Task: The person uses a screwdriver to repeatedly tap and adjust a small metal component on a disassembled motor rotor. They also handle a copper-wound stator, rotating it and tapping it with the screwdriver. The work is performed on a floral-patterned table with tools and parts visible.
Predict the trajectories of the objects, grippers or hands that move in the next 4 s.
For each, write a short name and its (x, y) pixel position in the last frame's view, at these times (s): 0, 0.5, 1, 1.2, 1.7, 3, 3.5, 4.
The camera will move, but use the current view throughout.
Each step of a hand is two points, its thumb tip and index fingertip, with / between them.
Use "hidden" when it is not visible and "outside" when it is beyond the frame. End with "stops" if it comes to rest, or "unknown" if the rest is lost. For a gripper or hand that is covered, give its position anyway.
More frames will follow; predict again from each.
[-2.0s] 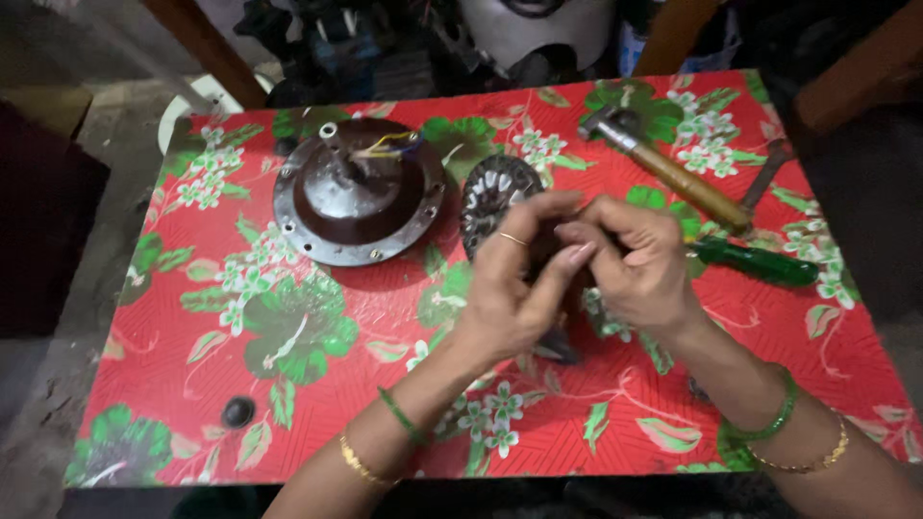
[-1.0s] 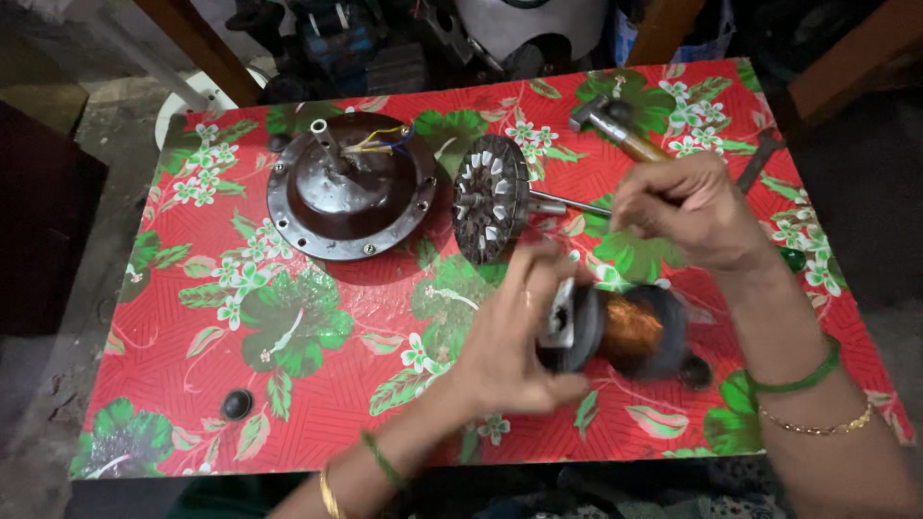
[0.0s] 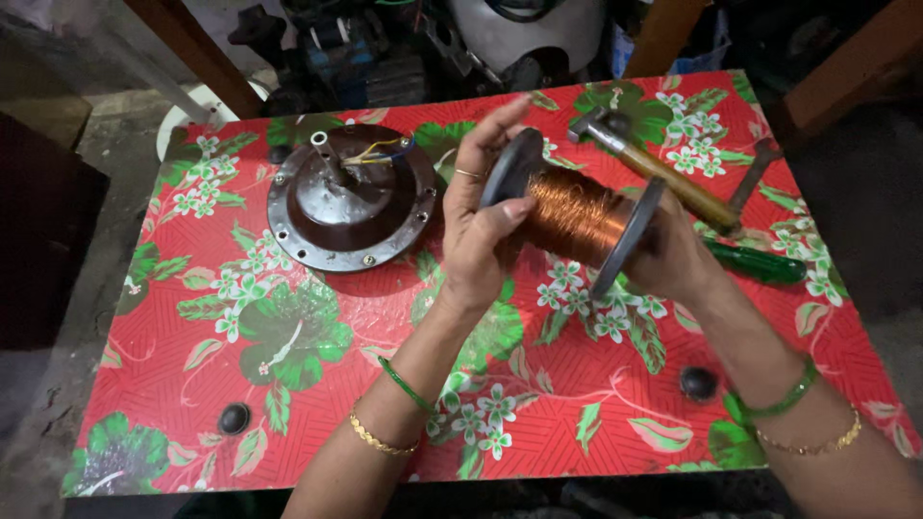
copper wire spool with dark flanges: (574, 213) (622, 166) (584, 149) (624, 246) (609, 189) (576, 211) (564, 168) (660, 99)
left hand: (525, 212)/(523, 116) (628, 250)/(608, 192) (639, 238)/(612, 157) (648, 290)/(642, 174) (632, 255)/(518, 154) (524, 195)/(534, 136) (556, 195)/(479, 148) (572, 233)/(494, 118)
right hand: (599, 225)/(603, 219) (625, 183)/(599, 168) (638, 201)/(635, 213) (662, 207)/(657, 193) (600, 243)/(586, 192) (634, 214)/(565, 188) (605, 213)/(591, 176) (638, 123)/(661, 104)

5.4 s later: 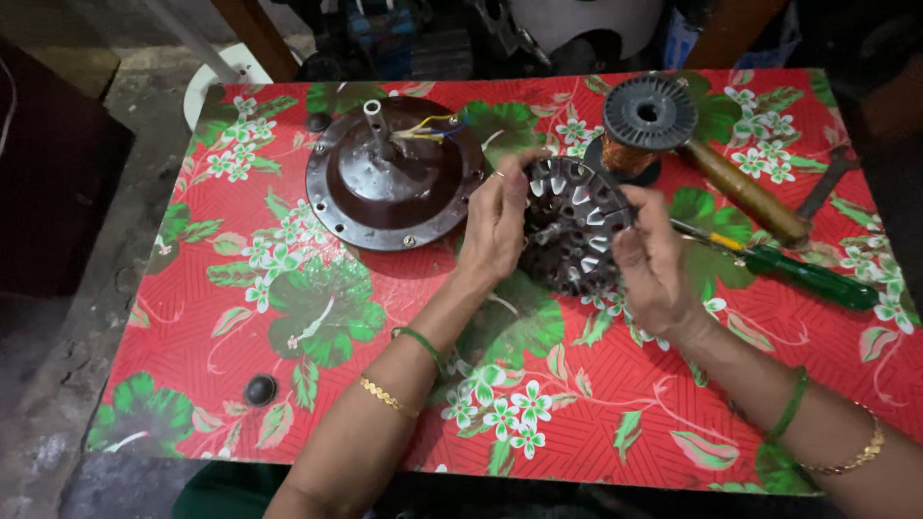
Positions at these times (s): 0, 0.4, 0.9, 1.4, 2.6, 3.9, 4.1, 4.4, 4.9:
left hand: (527, 173)/(539, 153) (542, 176)/(538, 177) (502, 161)/(513, 175) (505, 160)/(525, 163) (504, 164)/(517, 172) stops
right hand: (622, 233)/(611, 200) (636, 200)/(602, 184) (619, 214)/(605, 199) (598, 237)/(599, 202) (595, 242)/(584, 212) (605, 225)/(604, 201) (603, 224)/(605, 202) (604, 231)/(605, 197) (604, 231)/(613, 210)

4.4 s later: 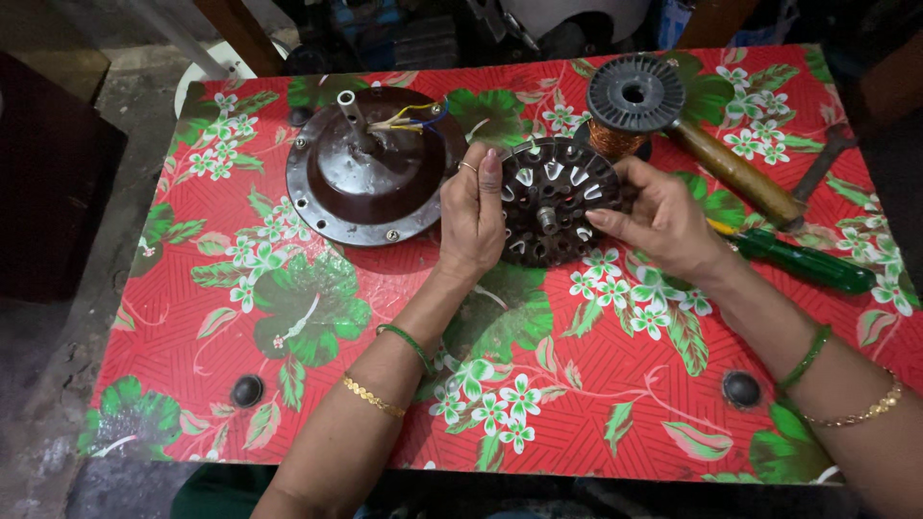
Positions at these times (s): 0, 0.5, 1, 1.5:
right hand: (592, 222)/(593, 188) (592, 222)/(601, 200) (592, 226)/(584, 195) (585, 240)/(576, 197)

